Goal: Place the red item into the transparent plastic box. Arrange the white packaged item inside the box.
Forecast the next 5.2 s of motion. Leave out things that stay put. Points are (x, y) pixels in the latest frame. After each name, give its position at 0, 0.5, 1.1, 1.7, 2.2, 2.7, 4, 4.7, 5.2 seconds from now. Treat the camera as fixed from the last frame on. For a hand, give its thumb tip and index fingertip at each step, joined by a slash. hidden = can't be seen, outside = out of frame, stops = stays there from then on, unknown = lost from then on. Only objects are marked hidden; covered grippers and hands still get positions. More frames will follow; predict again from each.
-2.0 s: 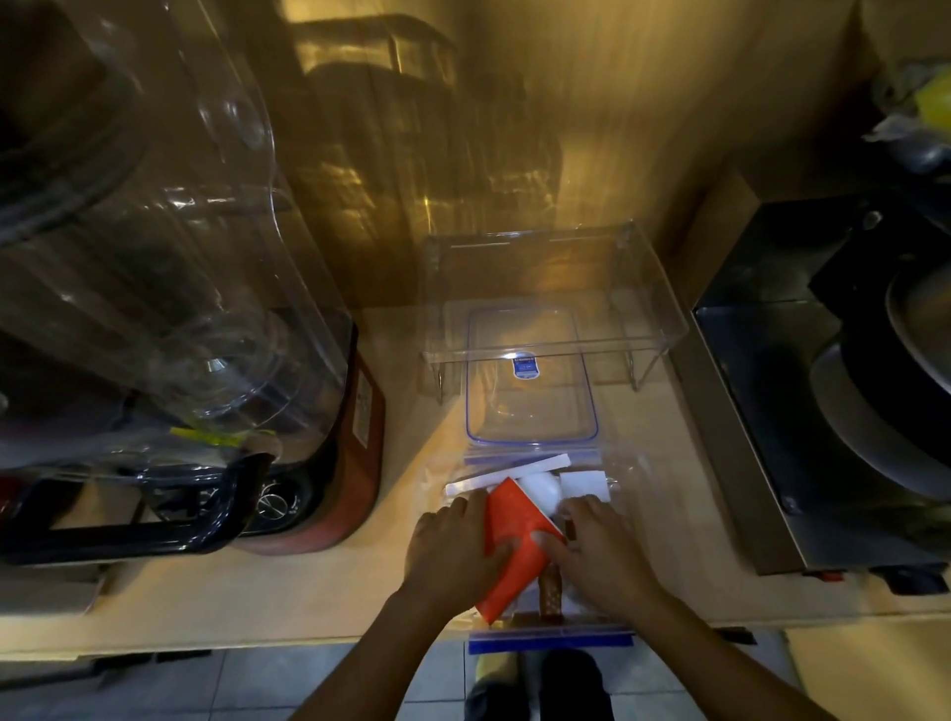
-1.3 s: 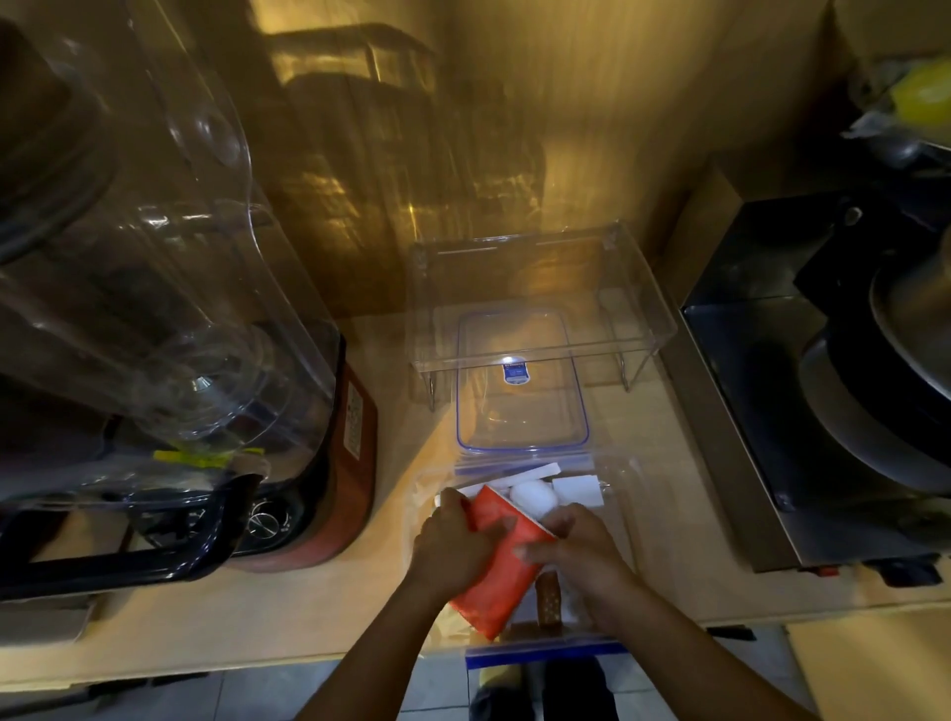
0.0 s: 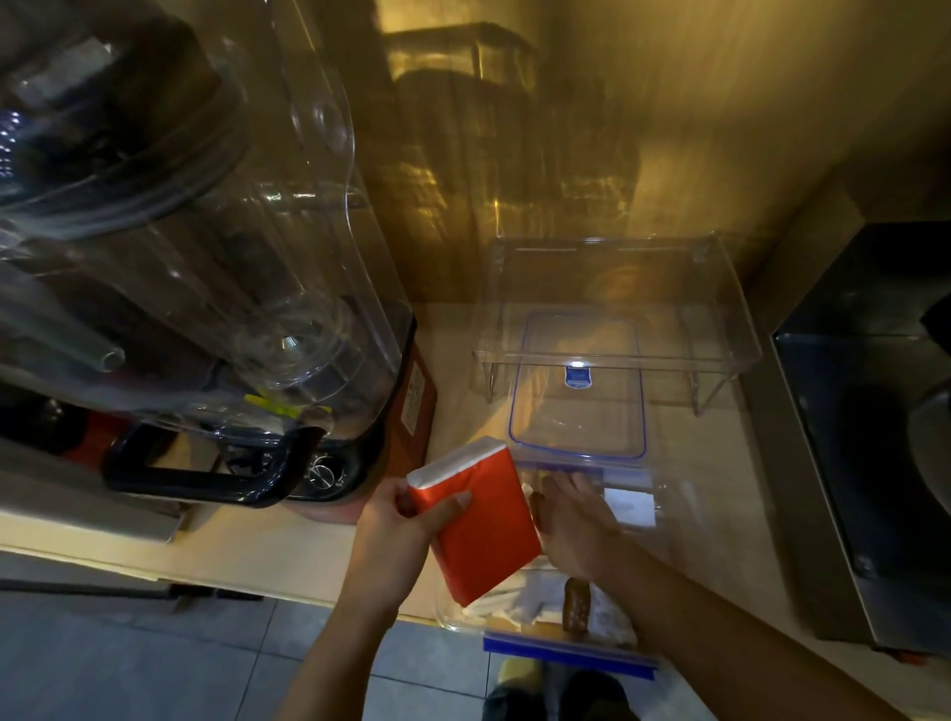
red tissue pack: (475, 520) (464, 492) (463, 467) (506, 470) (537, 514) (527, 521) stops
bunch of long white sachets: (517, 598) (531, 579) (527, 577) (541, 592) (571, 605) (568, 605) (572, 603) (559, 612) (585, 598)
left hand: (463, 494)/(432, 479) (433, 470)/(426, 458) (456, 456)/(417, 439) (501, 471)/(469, 442) (528, 524)/(523, 537) (512, 526)/(521, 534) (503, 558)/(509, 530) (547, 588)/(557, 559) (531, 580)/(543, 574)
right hand: (543, 518)/(545, 494) (581, 528)/(545, 503) (554, 523)/(512, 503) (570, 553)/(563, 536) (582, 551)/(595, 565) (576, 568)/(584, 577) (584, 606)/(584, 578) (565, 571)/(568, 589) (642, 570)/(611, 537)

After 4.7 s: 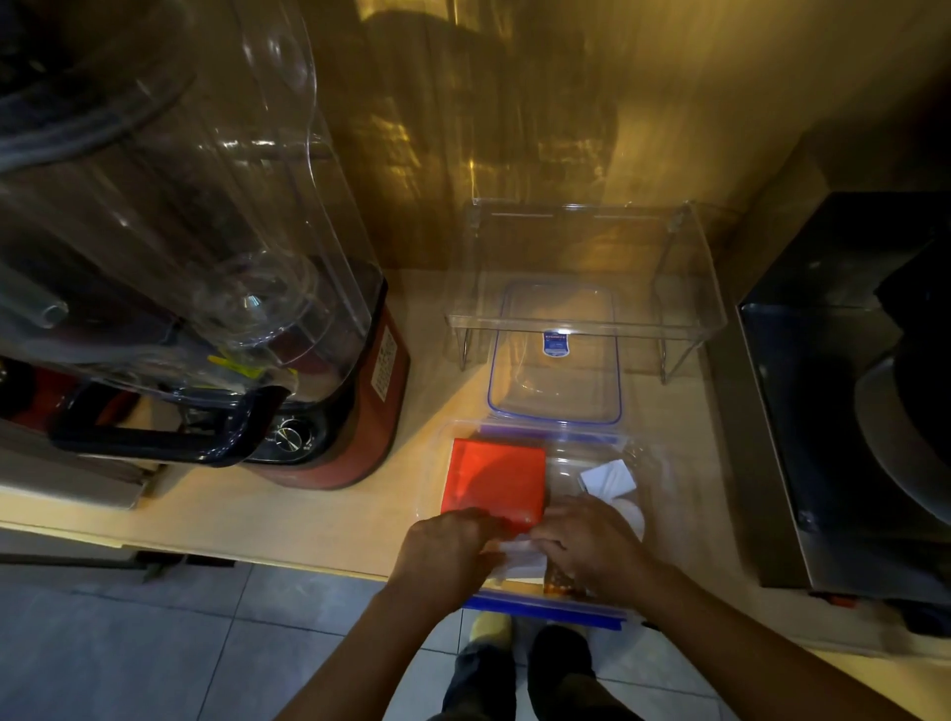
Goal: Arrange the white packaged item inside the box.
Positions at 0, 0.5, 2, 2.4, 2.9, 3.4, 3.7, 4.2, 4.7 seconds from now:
bunch of long white sachets: (519, 559) (540, 548) (546, 546) (551, 553) (550, 553) (559, 557) (559, 557) (550, 568) (546, 560)
left hand: (514, 545)/(524, 519) (499, 539)/(511, 534) (518, 537)/(520, 523) (505, 536)/(507, 534) (510, 536)/(510, 527) (511, 537)/(526, 522) (515, 538)/(527, 523) (509, 573)/(520, 535) (534, 576)/(556, 495)
right hand: (532, 530)/(535, 547) (605, 529)/(577, 499) (598, 540)/(588, 538) (600, 475)/(597, 460) (598, 542)/(587, 504) (608, 477)/(600, 469) (603, 531)/(586, 480) (577, 550)/(558, 537) (576, 563)/(556, 529)

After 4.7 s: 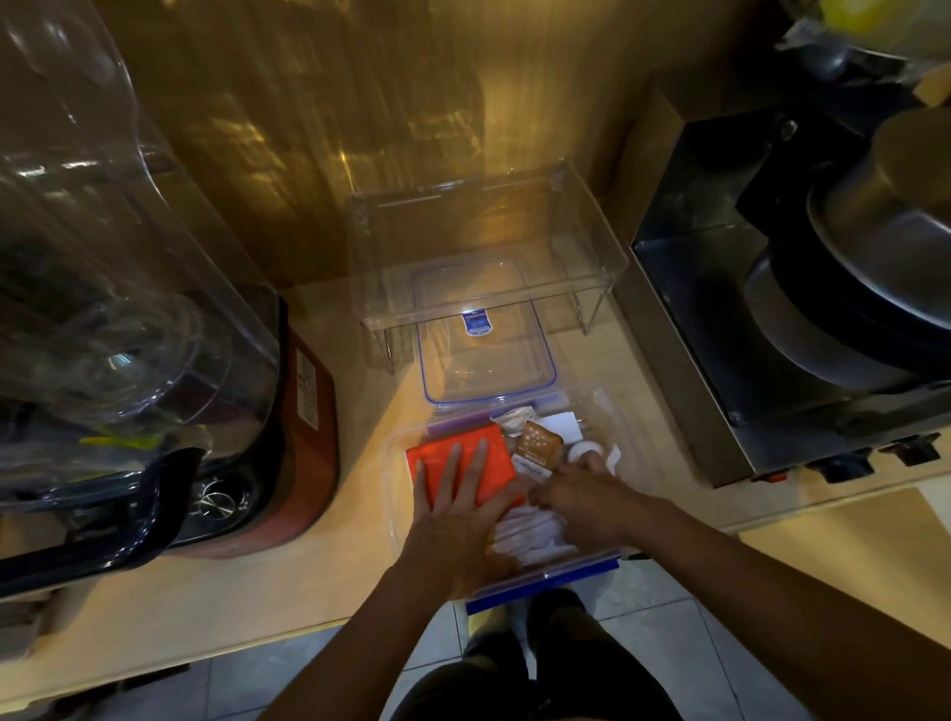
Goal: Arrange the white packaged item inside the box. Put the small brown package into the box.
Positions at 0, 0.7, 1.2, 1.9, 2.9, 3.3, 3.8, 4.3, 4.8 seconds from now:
bunch of long white sachets: (529, 534) (534, 531) (520, 533) (536, 536) (535, 527) (535, 529) (554, 531) (531, 535) (531, 535)
small brown snack packet: (538, 447) (538, 447) (538, 447) (538, 447) (538, 447) (538, 447) (537, 450) (548, 410) (487, 442)
left hand: (522, 553)/(523, 468) (526, 548)/(519, 463) (521, 544)/(522, 468) (544, 568)/(525, 504) (520, 580)/(521, 516) (519, 579)/(515, 516) (552, 560)/(548, 496) (522, 439)/(500, 429) (482, 429)/(497, 436)
right hand: (557, 526)/(529, 500) (616, 463)/(599, 455) (537, 542)/(534, 536) (556, 528)/(542, 513) (566, 520)/(557, 514) (556, 520)/(551, 514) (544, 434)/(558, 424) (566, 417)/(573, 414) (557, 451)/(557, 450)

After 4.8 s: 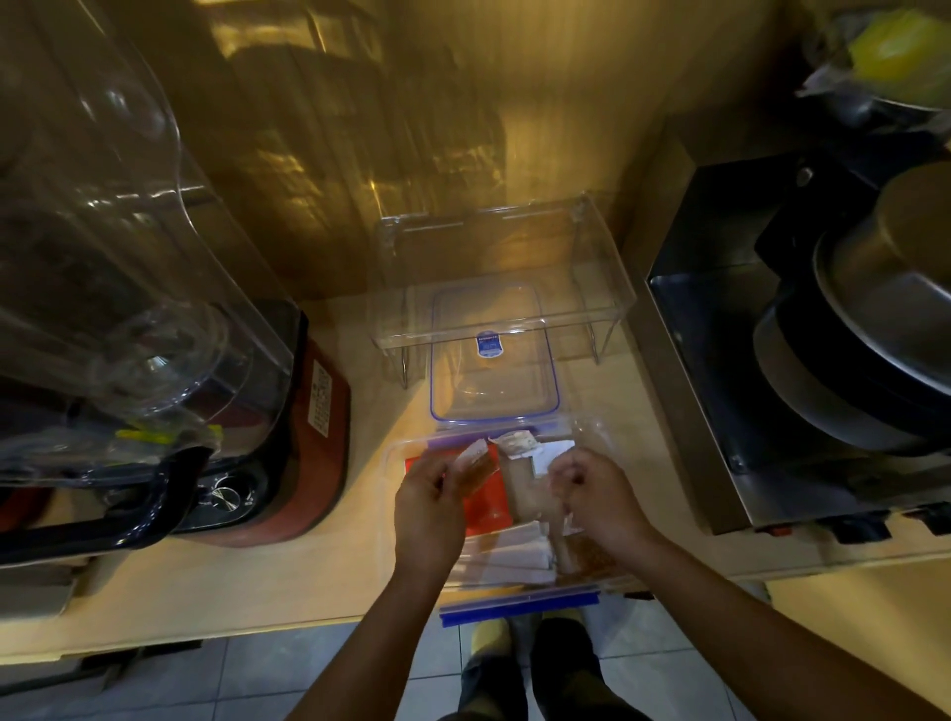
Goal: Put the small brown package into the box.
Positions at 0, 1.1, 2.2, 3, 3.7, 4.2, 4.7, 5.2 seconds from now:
small brown snack packet: (475, 465) (470, 452) (488, 496) (521, 502) (544, 528) (538, 509) (585, 555) (584, 557)
small brown snack packet: (588, 555) hidden (573, 551) (527, 506) hidden hidden hidden hidden
small brown snack packet: (517, 443) (481, 464) hidden hidden hidden hidden hidden hidden
left hand: (473, 452)/(487, 460) (458, 455)/(480, 459) (470, 481)/(474, 493) (519, 483)/(534, 487) (529, 490)/(544, 489) (521, 498)/(529, 488) (573, 535)/(575, 528) (579, 531)/(572, 514)
right hand: (551, 480)/(548, 479) (474, 482)/(470, 477) (558, 520)/(540, 507) (552, 503)/(563, 494) (531, 485)/(541, 488) (539, 489)/(532, 479) (579, 520)/(575, 509) (574, 509)/(562, 491)

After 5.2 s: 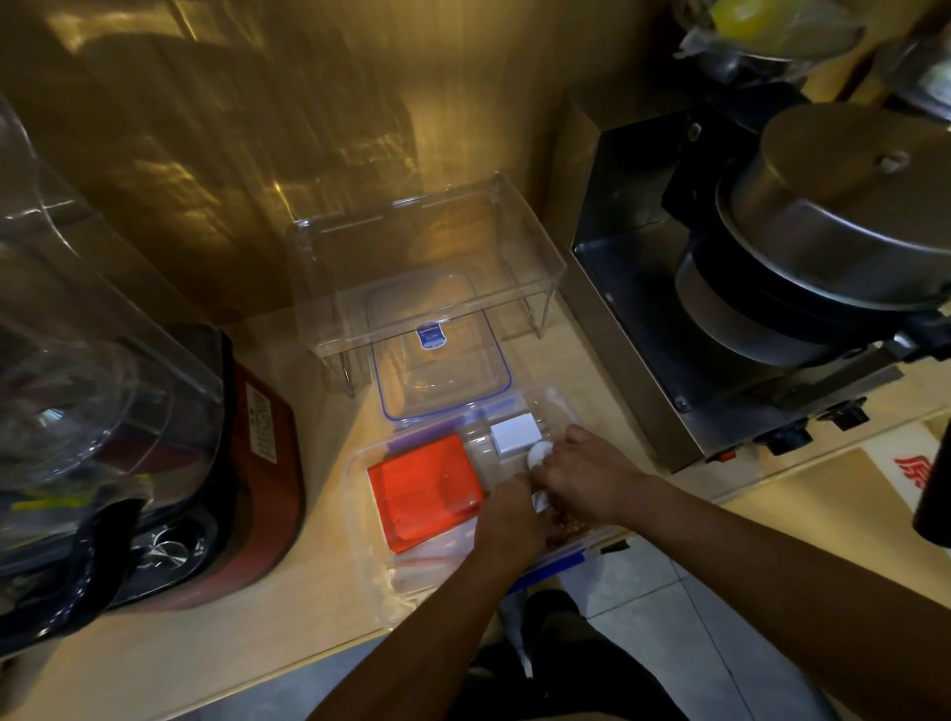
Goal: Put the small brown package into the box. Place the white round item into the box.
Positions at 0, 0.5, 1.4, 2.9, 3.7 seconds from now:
white round case: (539, 455) (533, 459) hidden (483, 446) (504, 471)
white square charger plug: (516, 433) (516, 433) (484, 444) hidden (488, 442)
left hand: (554, 499)/(544, 484) (528, 479)/(537, 475) (461, 516)/(453, 438) (475, 432)/(485, 440) (465, 509)/(443, 448)
right hand: (544, 479)/(530, 465) (547, 465)/(532, 449) (514, 466)/(503, 442) (498, 464)/(491, 434) (510, 483)/(519, 454)

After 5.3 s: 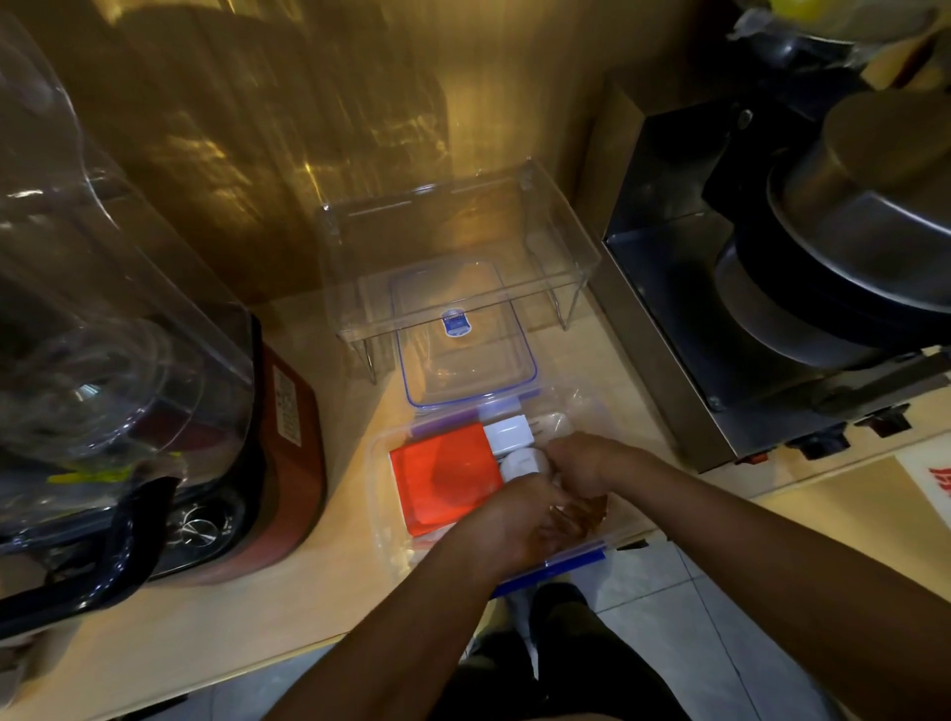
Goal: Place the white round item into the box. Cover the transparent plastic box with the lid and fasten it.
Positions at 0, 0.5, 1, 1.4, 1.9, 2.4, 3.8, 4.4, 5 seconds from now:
red tissue pack: (444, 476) (444, 476) (444, 476) (444, 476) (444, 476) (444, 476) (444, 476) (444, 476) (440, 420)
bunch of long white sachets: (423, 547) (423, 547) (423, 547) (423, 547) (423, 547) (423, 547) (423, 547) (423, 547) (474, 471)
small brown snack packet: (576, 513) (584, 518) (591, 516) (588, 498) (588, 498) (588, 498) (588, 498) (588, 498) (562, 442)
white round case: (523, 467) (523, 467) (523, 467) (523, 467) (523, 467) (523, 467) (523, 467) (523, 467) (516, 416)
white square charger plug: (508, 434) (508, 434) (508, 434) (508, 434) (508, 434) (508, 434) (508, 434) (508, 434) (498, 386)
clear lid with blue rim: (461, 333) (461, 333) (461, 333) (461, 333) (462, 330) (458, 316) (513, 453) (513, 480) (498, 422)
transparent plastic box with blue latches: (505, 488) (505, 488) (505, 488) (505, 488) (505, 488) (505, 488) (505, 488) (517, 490) (501, 432)
right hand: (547, 484)/(534, 459) (566, 491)/(558, 472) (572, 497)/(563, 478) (553, 448)/(540, 424) (522, 338)/(537, 348) (517, 330)/(523, 330) (592, 384)/(578, 347) (562, 417)/(583, 361) (545, 353)/(564, 311)

